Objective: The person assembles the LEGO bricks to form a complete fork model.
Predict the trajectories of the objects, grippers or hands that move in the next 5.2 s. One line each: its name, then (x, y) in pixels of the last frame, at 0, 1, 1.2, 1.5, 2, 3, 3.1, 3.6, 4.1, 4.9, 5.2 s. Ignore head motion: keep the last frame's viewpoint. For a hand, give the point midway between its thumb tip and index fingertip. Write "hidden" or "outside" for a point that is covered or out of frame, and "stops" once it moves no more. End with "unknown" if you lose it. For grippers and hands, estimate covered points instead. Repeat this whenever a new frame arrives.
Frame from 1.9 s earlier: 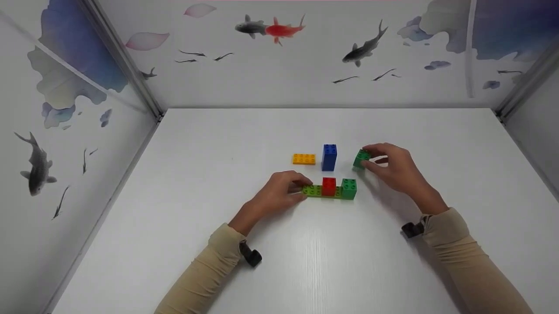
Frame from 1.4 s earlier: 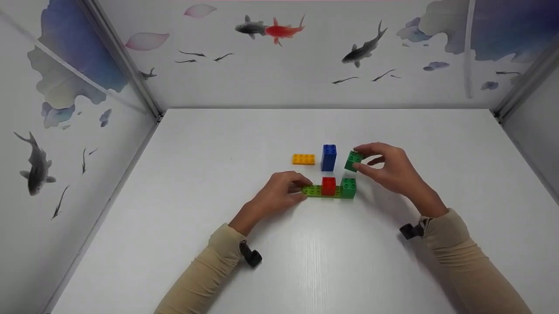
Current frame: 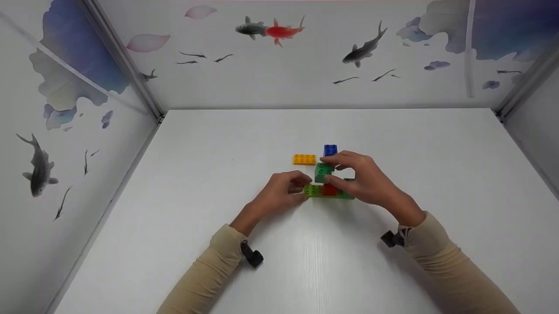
green square LEGO brick: (323, 173) (312, 183) stops
right hand: (327, 173) (315, 184) (314, 186) stops

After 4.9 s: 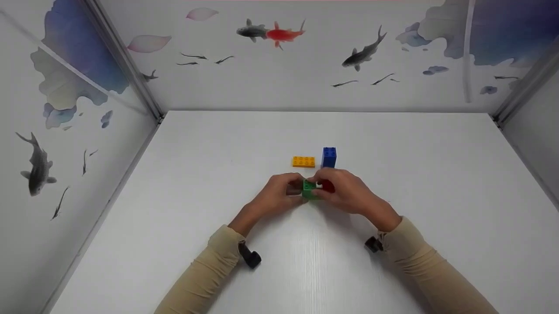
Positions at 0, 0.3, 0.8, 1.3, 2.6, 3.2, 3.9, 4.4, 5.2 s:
green square LEGO brick: (309, 188) (310, 189) (309, 188) (309, 188) (309, 188) (309, 188) (310, 179) stops
yellow flat LEGO plate: (304, 162) (304, 162) (304, 162) (304, 162) (304, 162) (304, 162) (304, 162) (300, 171) (325, 194)
left hand: (313, 194) (313, 194) (313, 194) (313, 194) (313, 194) (303, 161) (303, 164) (305, 173) (320, 193)
right hand: (315, 190) (315, 190) (316, 186) (332, 177) (350, 196) (350, 195) (353, 189) stops

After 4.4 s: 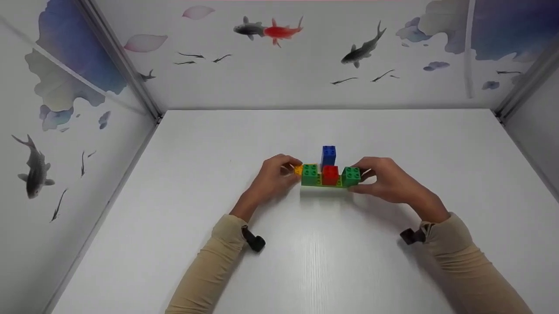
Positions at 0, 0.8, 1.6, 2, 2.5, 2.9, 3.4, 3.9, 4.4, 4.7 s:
green square LEGO brick: (309, 174) (308, 177) (306, 181) (305, 184) stops
lime LEGO plate with red and green bricks: (330, 179) (328, 181) (326, 184) (325, 187) stops
yellow flat LEGO plate: (300, 170) (324, 193) stops
left hand: (304, 172) (320, 192) (309, 187) (308, 190) stops
right hand: (352, 185) (351, 187) (350, 190) (350, 192) (349, 193) stops

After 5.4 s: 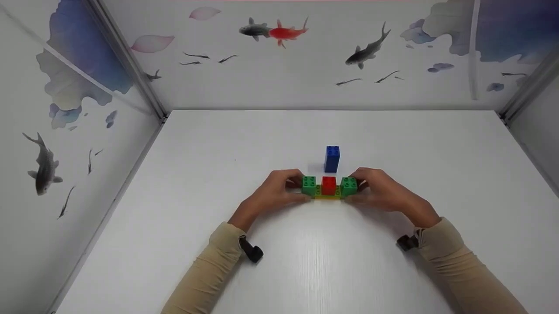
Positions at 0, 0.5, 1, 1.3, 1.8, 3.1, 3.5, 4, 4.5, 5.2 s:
green square LEGO brick: (309, 185) (309, 185) (310, 177) (314, 163) (318, 149) (309, 159) (308, 159) (307, 161) stops
lime LEGO plate with red and green bricks: (328, 188) (329, 189) (330, 181) (335, 169) (339, 157) (331, 164) (331, 164) (330, 166) stops
yellow flat LEGO plate: (328, 198) (327, 198) (330, 190) (332, 178) (333, 168) (329, 176) stops
tall blue LEGO brick: (332, 159) (332, 159) (332, 159) (332, 159) (330, 165) (326, 189) stops
left hand: (312, 194) (308, 190) (305, 178) (314, 168) (331, 161) (325, 184) (320, 173) (309, 164) stops
right hand: (350, 195) (351, 194) (354, 187) (357, 177) (361, 168) (355, 173) (355, 172) (355, 174) stops

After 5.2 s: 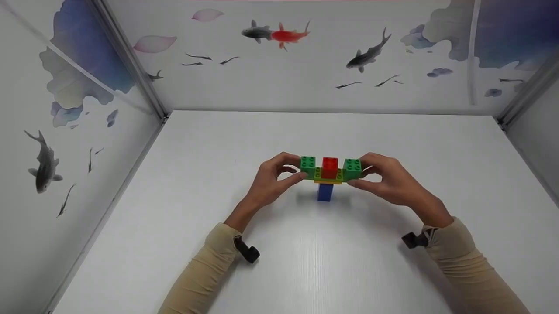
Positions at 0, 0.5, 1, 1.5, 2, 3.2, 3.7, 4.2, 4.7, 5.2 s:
green square LEGO brick: (307, 166) (308, 166) (308, 167) (308, 166) (307, 166) (307, 167) (307, 167) (306, 165) (310, 154) (313, 155)
lime LEGO plate with red and green bricks: (329, 171) (330, 172) (330, 171) (330, 171) (329, 171) (328, 172) (329, 172) (328, 169) (331, 158) (333, 160)
yellow flat LEGO plate: (328, 181) (328, 182) (328, 182) (328, 182) (327, 182) (327, 183) (327, 183) (327, 181) (331, 171) (333, 170)
right hand: (354, 179) (354, 179) (354, 180) (354, 181) (353, 181) (352, 181) (352, 181) (353, 177) (360, 161) (359, 164)

